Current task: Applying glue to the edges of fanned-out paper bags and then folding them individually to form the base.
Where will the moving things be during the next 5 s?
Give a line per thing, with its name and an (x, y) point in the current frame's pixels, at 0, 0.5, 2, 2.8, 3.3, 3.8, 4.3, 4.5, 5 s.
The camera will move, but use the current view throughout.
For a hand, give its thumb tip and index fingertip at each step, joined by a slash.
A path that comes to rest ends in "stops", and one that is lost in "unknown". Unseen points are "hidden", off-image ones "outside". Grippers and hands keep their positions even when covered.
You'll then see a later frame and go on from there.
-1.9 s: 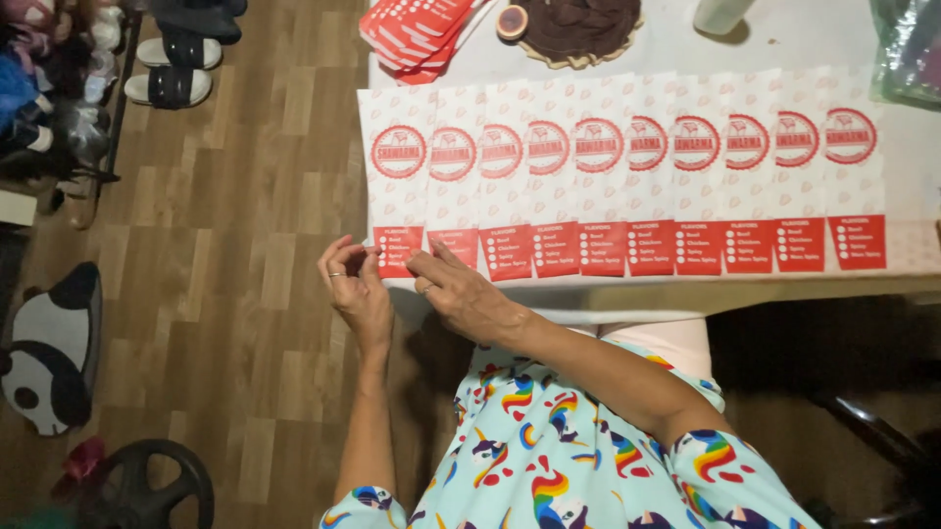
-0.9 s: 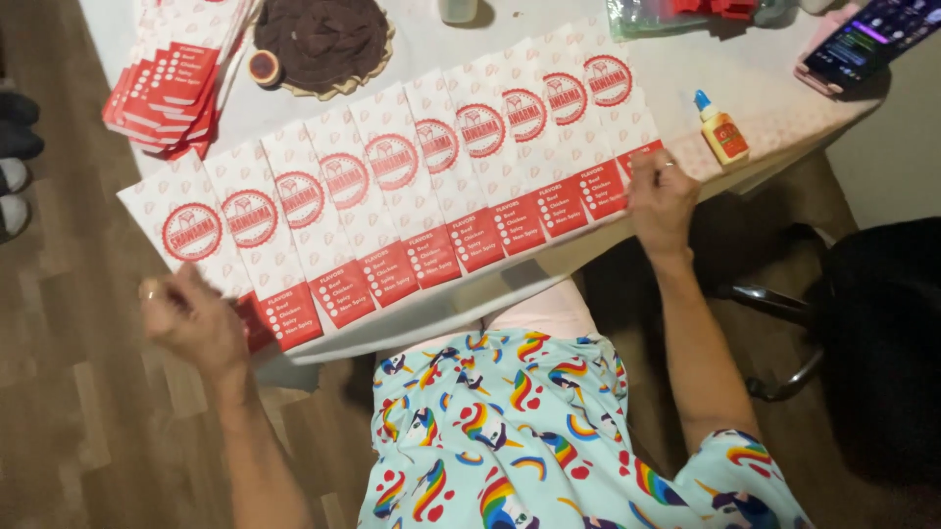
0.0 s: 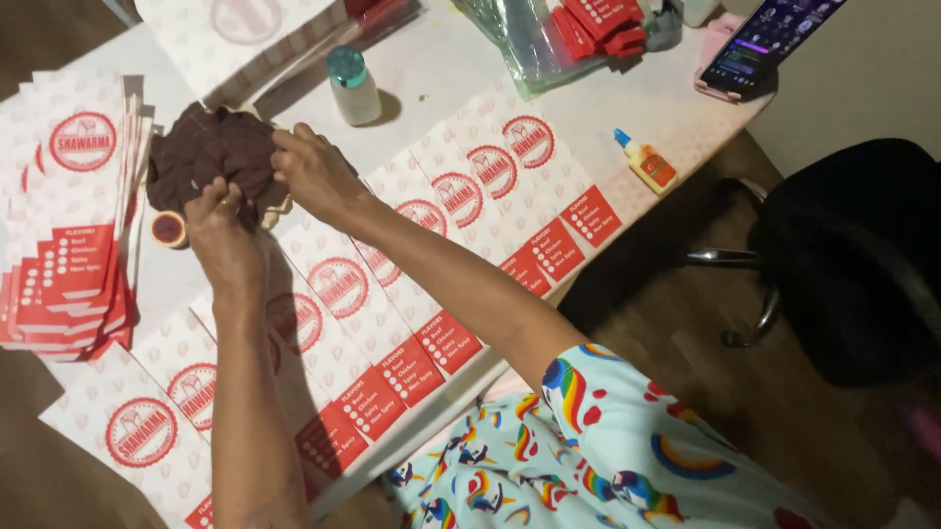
batch of red and white shawarma paper bags: (368, 309) (368, 309) (382, 319) (360, 317) (349, 330) (338, 335) (353, 345) (354, 339) (378, 339)
dark brown cloth: (218, 159) (216, 152) (233, 231) stops
left hand: (252, 199)/(240, 191) (207, 204)/(217, 200) (210, 442)/(135, 470) (307, 371)/(211, 385) (335, 351)/(248, 351) (341, 347)/(292, 330) (320, 375)/(219, 342) (326, 381)/(233, 342) (334, 371)/(249, 341)
right hand: (278, 179)/(282, 171) (281, 154)/(285, 164) (541, 216)/(589, 187) (500, 258)/(485, 234) (403, 309)/(384, 287) (408, 342)/(322, 317) (425, 300)/(416, 296) (430, 305)/(431, 295) (495, 314)/(504, 267)

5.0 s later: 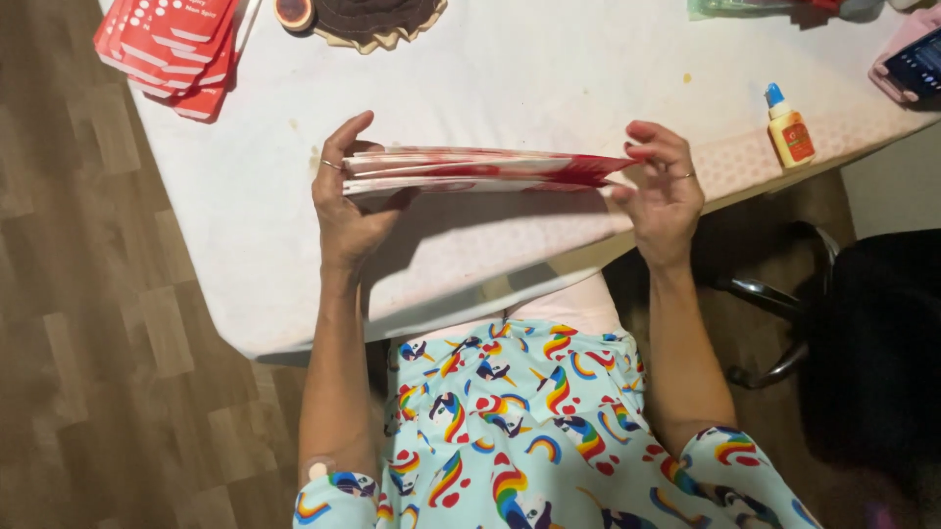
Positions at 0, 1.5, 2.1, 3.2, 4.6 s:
left hand: (425, 188)/(364, 115) (424, 188)/(377, 118) (426, 188)/(379, 117) (422, 184)/(376, 115) (429, 189)/(392, 127)
right hand: (608, 189)/(632, 149) (613, 161)/(614, 158) (612, 164)/(608, 155) (606, 157)/(602, 145) (607, 172)/(604, 168)

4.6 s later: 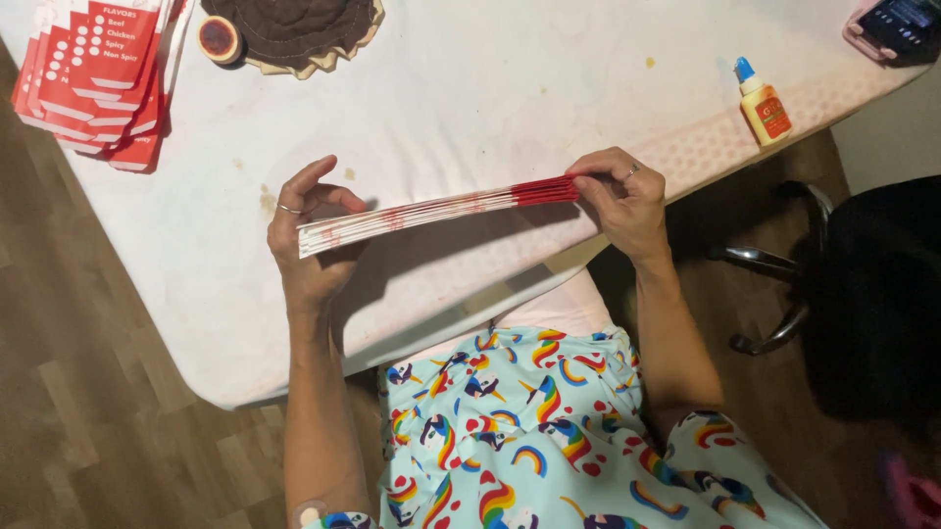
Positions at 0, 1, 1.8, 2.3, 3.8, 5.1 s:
left hand: (383, 219)/(332, 160) (376, 218)/(330, 160) (375, 217)/(326, 157) (378, 217)/(326, 160) outside/(575, 456) (579, 447)/(576, 428)
right hand: (572, 176)/(568, 171) (583, 175)/(579, 173) (575, 185)/(576, 182) (576, 174)/(574, 172) (603, 459)/(616, 418) (597, 440)/(581, 432)

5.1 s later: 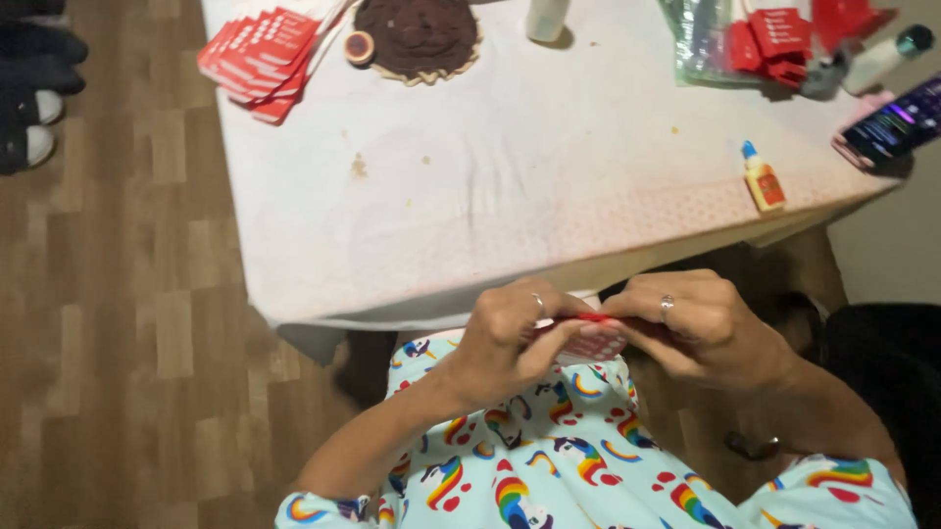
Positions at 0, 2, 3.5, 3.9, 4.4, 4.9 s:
batch of red and white shawarma paper bags: (588, 331) outside (746, 33) (746, 33) hidden hidden
red and white shawarma paper bag: hidden hidden (497, 161) (532, 151) (539, 152) (538, 155)
left hand: (594, 324)/(594, 310) (280, 86)/(278, 62) (475, 245)/(480, 221) (551, 256)/(552, 238) (556, 261)/(553, 251) (556, 255)/(550, 254)
right hand: (608, 322)/(596, 318) (765, 76)/(763, 46) (529, 230)/(543, 211) (563, 241)/(565, 233) (569, 256)/(567, 247) (567, 248)/(574, 243)

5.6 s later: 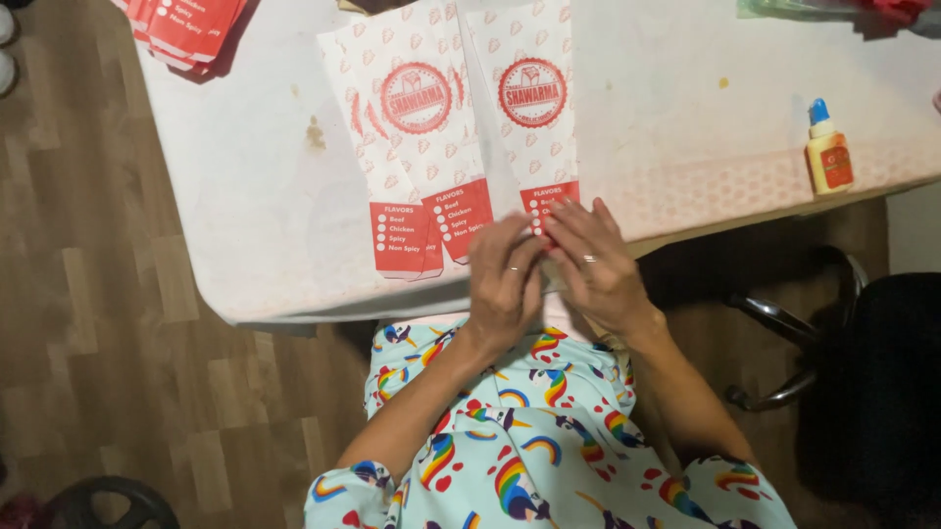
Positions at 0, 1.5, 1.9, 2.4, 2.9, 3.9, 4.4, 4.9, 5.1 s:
red and white shawarma paper bag: (535, 125) (656, 102) (656, 102) (663, 103) (731, 90) (722, 97) stops
red and white shawarma paper bag: (428, 132) (543, 130) (543, 130) (558, 129) (651, 108) stops
red and white shawarma paper bag: hidden (436, 133) (436, 133) (436, 133) (436, 133) (436, 133) (484, 140) (493, 141) (493, 147)
red and white shawarma paper bag: (385, 153) (385, 153) (385, 153) (385, 153) (385, 153) (392, 157) (408, 154) (408, 154) (399, 153)
left hand: (539, 254)/(541, 235) (557, 256)/(551, 254) (554, 247)/(552, 241) (563, 245)/(577, 214) (652, 226)/(664, 193) (459, 243)/(448, 218) (520, 272)/(516, 252) (488, 222)/(485, 201) (460, 184)/(449, 156)
right hand: (555, 248)/(547, 219) (570, 252)/(574, 246) (571, 246)/(580, 244) (659, 215)/(663, 186) (722, 201)/(728, 173) (536, 260)/(537, 223) (524, 270)/(516, 245) (536, 262)/(530, 250) (545, 261)/(535, 253)

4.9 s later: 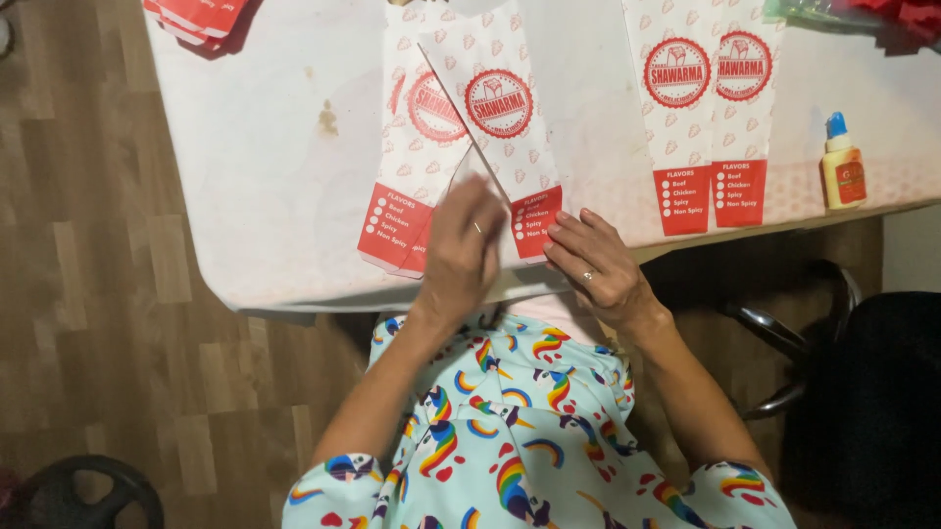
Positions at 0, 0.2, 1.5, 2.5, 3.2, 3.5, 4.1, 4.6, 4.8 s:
red and white shawarma paper bag: (509, 137) (509, 143) (530, 150) (548, 133) (549, 132) (550, 132) (622, 119) (645, 114) (645, 114)
red and white shawarma paper bag: hidden hidden (427, 146) (427, 146) (427, 146) (427, 146) (484, 140) (541, 137) (540, 137)
red and white shawarma paper bag: (426, 144) (415, 143) (360, 144) stops
left hand: (502, 218)/(500, 197) (474, 179)/(465, 149) (565, 284)/(565, 270) (564, 262)/(559, 256) (550, 254)/(553, 254) (541, 256)/(548, 248) (547, 259)/(500, 203) (559, 273)/(554, 237) (555, 274)/(554, 258)
right hand: (548, 263)/(542, 249) (557, 262)/(547, 253) (564, 271)/(566, 242) (579, 260)/(582, 256) (585, 248)/(587, 243) (594, 246)/(580, 232) (595, 265)/(601, 222) (569, 275)/(572, 248) (557, 273)/(561, 256)

